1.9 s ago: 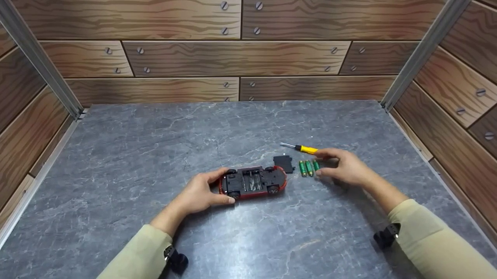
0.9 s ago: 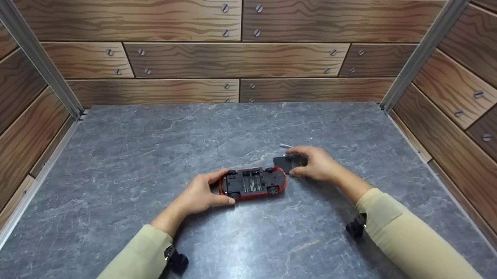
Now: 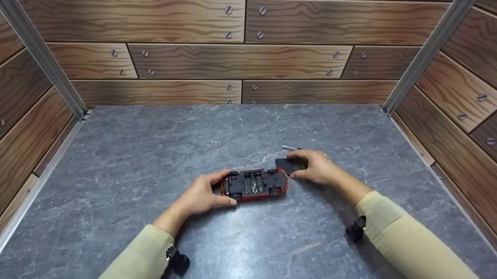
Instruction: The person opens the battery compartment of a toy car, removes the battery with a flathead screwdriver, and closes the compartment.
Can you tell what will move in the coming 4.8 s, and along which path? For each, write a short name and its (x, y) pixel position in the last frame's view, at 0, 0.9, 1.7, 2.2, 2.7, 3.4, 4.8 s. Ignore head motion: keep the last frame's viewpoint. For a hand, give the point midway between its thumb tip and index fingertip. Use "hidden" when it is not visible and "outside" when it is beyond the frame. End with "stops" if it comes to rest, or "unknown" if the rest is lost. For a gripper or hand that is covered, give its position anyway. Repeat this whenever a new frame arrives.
black battery cover: (286, 165) (285, 157) (259, 178) (255, 181) stops
right hand: (294, 169) (295, 161) (270, 179) (266, 182) stops

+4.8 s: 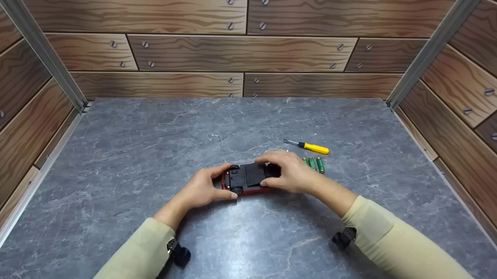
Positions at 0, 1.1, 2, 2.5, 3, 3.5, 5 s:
right hand: (265, 175) (265, 175) (265, 177) (265, 177) (267, 178) (269, 177) (287, 179)

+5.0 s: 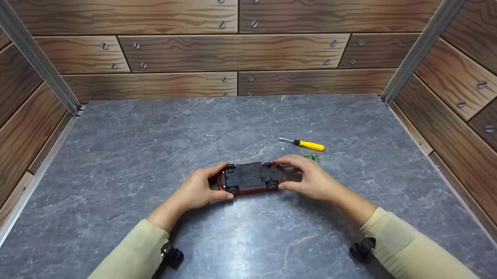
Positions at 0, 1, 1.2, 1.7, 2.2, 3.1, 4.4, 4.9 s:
red toy car: (252, 177) (252, 177) (252, 177) (252, 177) (252, 172) (252, 158) (248, 153) (248, 157)
left hand: (238, 181) (234, 183) (234, 183) (233, 183) (231, 179) (229, 160) (226, 153) (227, 159)
right hand: (283, 177) (284, 178) (284, 178) (284, 178) (287, 174) (292, 163) (286, 153) (283, 160)

